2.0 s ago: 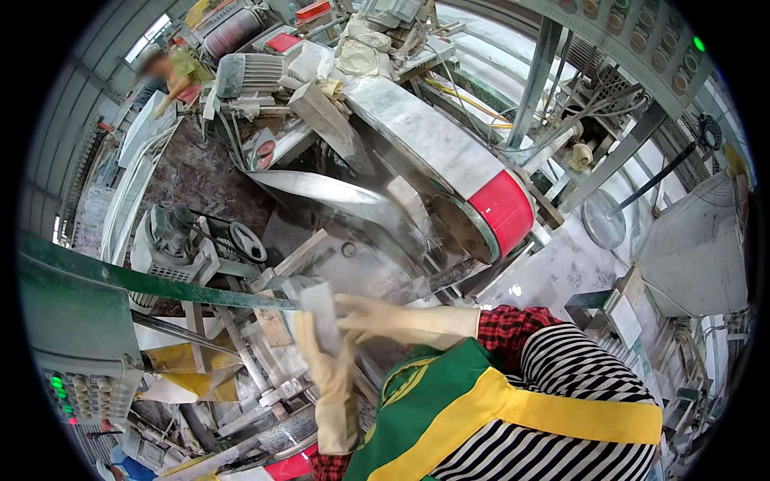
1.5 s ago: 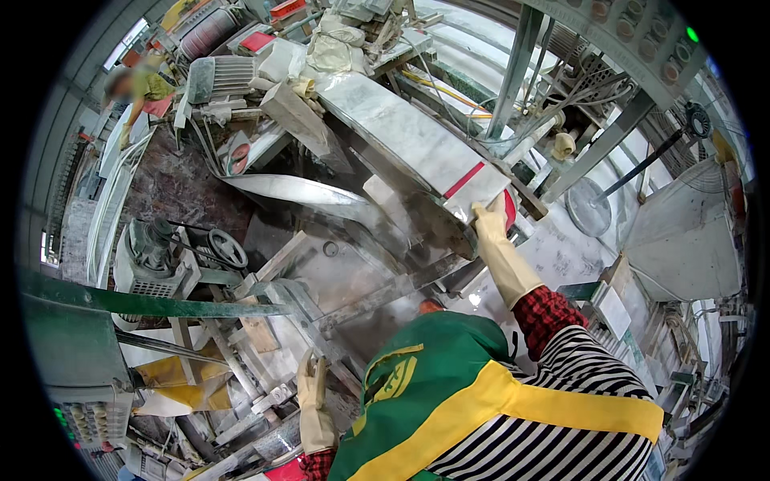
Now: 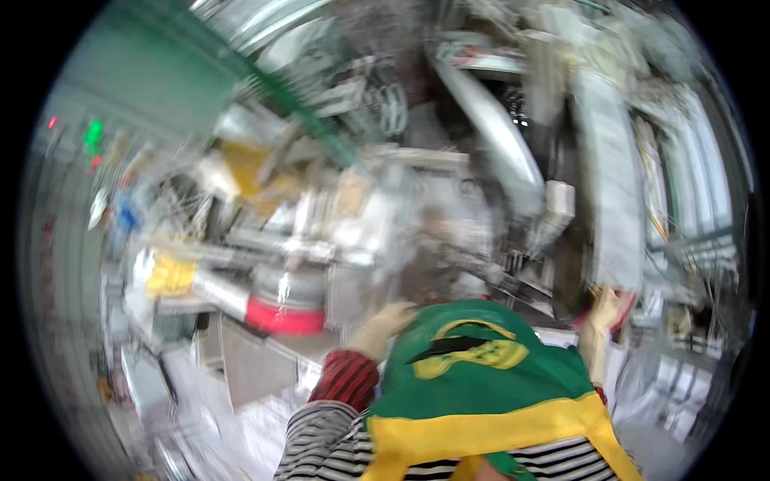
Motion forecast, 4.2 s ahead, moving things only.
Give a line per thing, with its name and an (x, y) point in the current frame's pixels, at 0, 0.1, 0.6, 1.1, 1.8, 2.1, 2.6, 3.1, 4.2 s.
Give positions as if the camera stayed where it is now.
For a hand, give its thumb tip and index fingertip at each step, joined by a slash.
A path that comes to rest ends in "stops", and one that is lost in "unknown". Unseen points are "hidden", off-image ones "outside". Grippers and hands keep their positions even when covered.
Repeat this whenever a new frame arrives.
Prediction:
small white marble tile: hidden hidden hidden hidden (247, 299) (250, 304) (315, 261) (456, 252) (614, 279)
left hand: (416, 316)/(414, 307) (412, 318)/(411, 307) (266, 290)/(248, 287) (255, 294)/(240, 305) (264, 293)/(252, 301) (274, 302)/(264, 303) (333, 269)/(315, 254) (444, 288)/(449, 251) (268, 290)/(253, 292)
right hand: (607, 282)/(623, 282) (611, 286)/(626, 284) (605, 285)/(623, 277) (564, 275)/(582, 259) (483, 246)/(488, 228) (484, 261)/(490, 245) (473, 259)/(476, 244) (465, 264)/(490, 234) (618, 287)/(631, 290)

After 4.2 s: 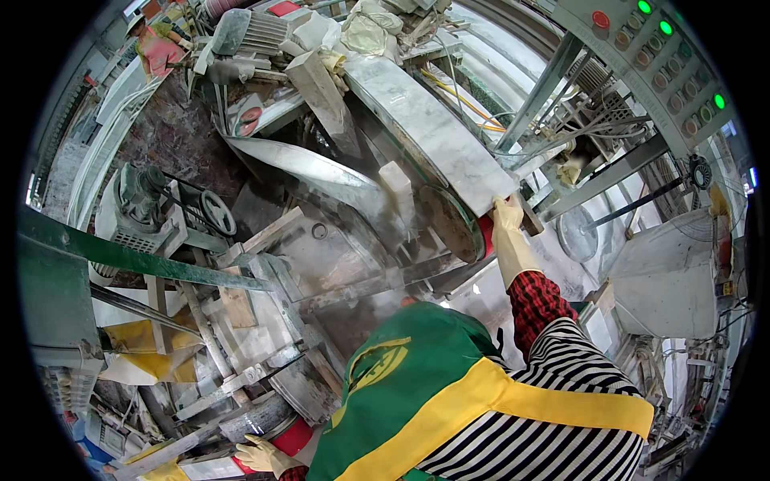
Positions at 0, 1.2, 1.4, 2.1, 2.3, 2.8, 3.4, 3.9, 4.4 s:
small white marble tile: hidden hidden (222, 470) (231, 463) (232, 463) (232, 463) (233, 464) (246, 453) (262, 378)
left hand: (245, 433)/(236, 445) (247, 434)/(237, 445) (226, 446)/(218, 464) (232, 445)/(224, 459) (233, 444)/(225, 458) (235, 447)/(228, 457) (238, 443)/(231, 456) (258, 435)/(241, 446) (280, 388)/(246, 377)
right hand: (498, 195)/(510, 187) (416, 258)/(410, 251) (409, 255)/(404, 246) (401, 268)/(395, 260) (391, 272)/(385, 264) (388, 281)/(382, 273) (384, 285)/(377, 277) (380, 287)/(371, 281) (279, 362)/(267, 348)

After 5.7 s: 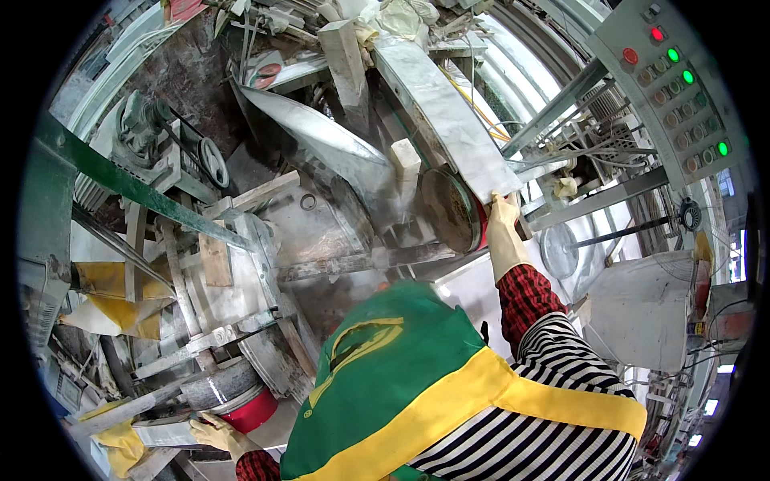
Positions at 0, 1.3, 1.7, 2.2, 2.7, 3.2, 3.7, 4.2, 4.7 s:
small white marble tile: hidden (185, 421) (218, 418) (244, 316) (399, 254) (505, 209) (502, 198) (501, 198) hidden
left hand: (202, 413)/(190, 421) (192, 412)/(184, 427) (232, 404)/(212, 412) (257, 350)/(221, 338) (209, 405)/(199, 412) (209, 408)/(195, 416) (213, 407)/(198, 417) (204, 407)/(188, 414) (205, 397)/(197, 399)
right hand: (494, 192)/(502, 186) (380, 230)/(370, 222) (322, 267)/(312, 259) (260, 307)/(244, 291) (455, 167)/(462, 153) (501, 217)/(514, 202) (496, 203)/(510, 196) (494, 200)/(503, 201) (395, 223)/(394, 220)

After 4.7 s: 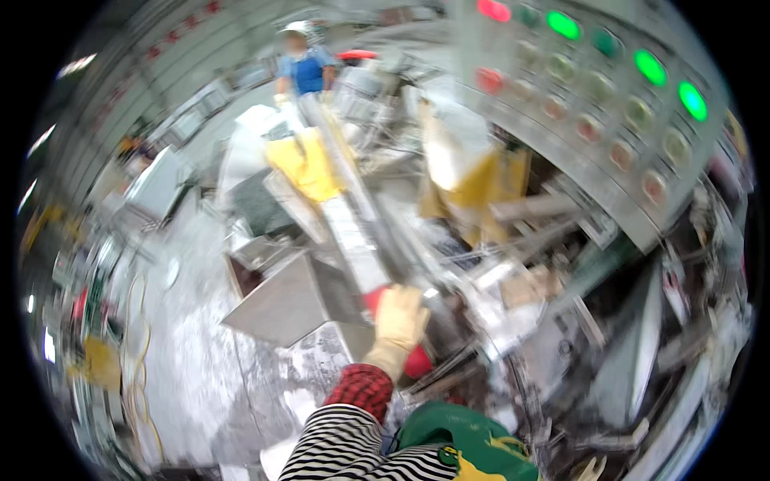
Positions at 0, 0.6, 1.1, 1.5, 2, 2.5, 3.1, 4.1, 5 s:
left hand: (422, 310)/(418, 301) (417, 335)/(403, 310) (417, 343)/(406, 316) (417, 352)/(411, 328) (405, 353)/(415, 337) (313, 363)/(321, 360) (322, 383)/(325, 383) (340, 339)/(344, 336) (333, 346)/(333, 347)
right hand: (583, 435)/(583, 433) (507, 392)/(508, 375) (524, 410)/(525, 400) (500, 399)/(503, 385) (445, 325)/(451, 300) (396, 321)/(404, 286) (379, 316)/(387, 285) (390, 327)/(408, 293) (397, 338)/(412, 306)

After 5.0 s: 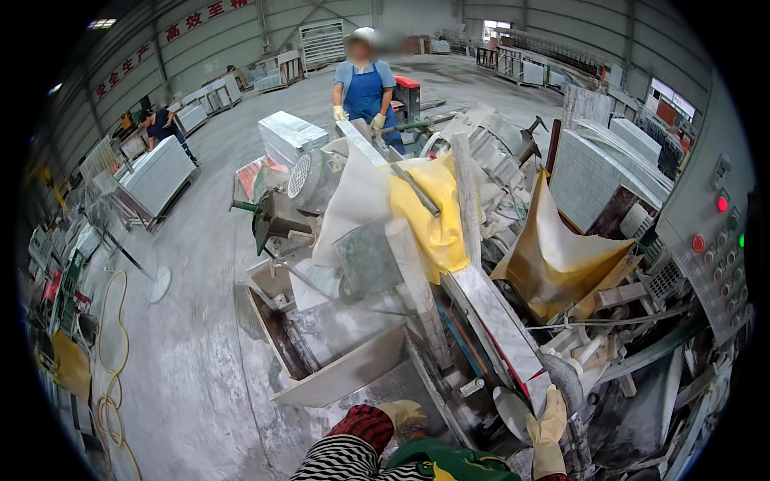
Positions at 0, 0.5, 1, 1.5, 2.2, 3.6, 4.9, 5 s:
small white marble tile: (541, 393) (544, 396) (546, 398) (549, 405) (593, 447) hidden hidden hidden
left hand: (425, 421)/(417, 419) (417, 418)/(410, 416) (421, 419)/(416, 417) (454, 404)/(453, 400) (540, 392)/(539, 372) (539, 381)/(531, 364) (509, 375)/(500, 359) (509, 378)/(498, 361)
right hand: (531, 417)/(554, 388) (534, 421)/(559, 391) (536, 424)/(561, 394) (536, 427)/(563, 398) (574, 460)/(591, 435) unknown

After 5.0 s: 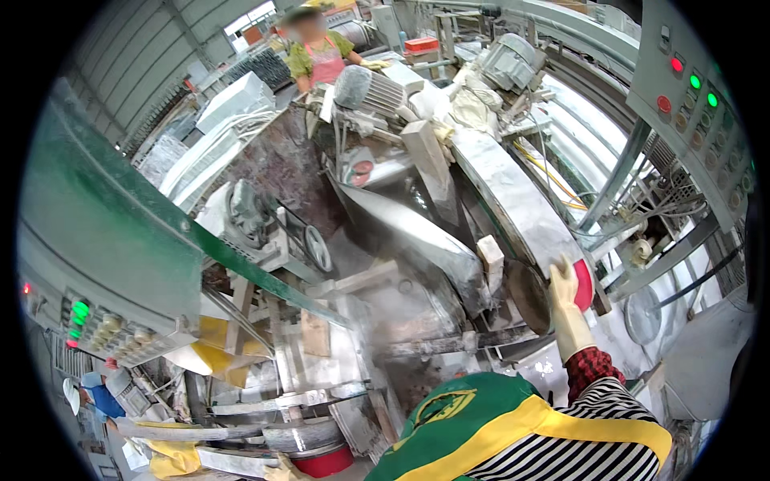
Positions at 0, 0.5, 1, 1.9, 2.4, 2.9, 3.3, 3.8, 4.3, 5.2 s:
small white marble tile: hidden (307, 464) (351, 362) (571, 269) (564, 267) hidden hidden hidden hidden hidden
small white marble tile: hidden hidden hidden hidden hidden hidden (268, 464) (268, 464) (284, 466) (435, 330)
left hand: (285, 453)/(269, 457) (328, 459)/(298, 460) (345, 423)/(319, 403) (277, 450)/(264, 453) (274, 451)/(258, 455) (260, 460)/(249, 464) (274, 451)/(258, 456) (276, 451)/(259, 456) (301, 456)/(278, 466) (303, 428)/(283, 420)
right hand: (547, 267)/(554, 255) (383, 408)/(371, 399) (376, 372)/(373, 341) (567, 274)/(576, 267) (562, 273)/(580, 272) (502, 344)/(513, 328) (478, 352)/(476, 338) (488, 361)/(489, 353) (468, 366)/(463, 357) (440, 340)/(443, 309)

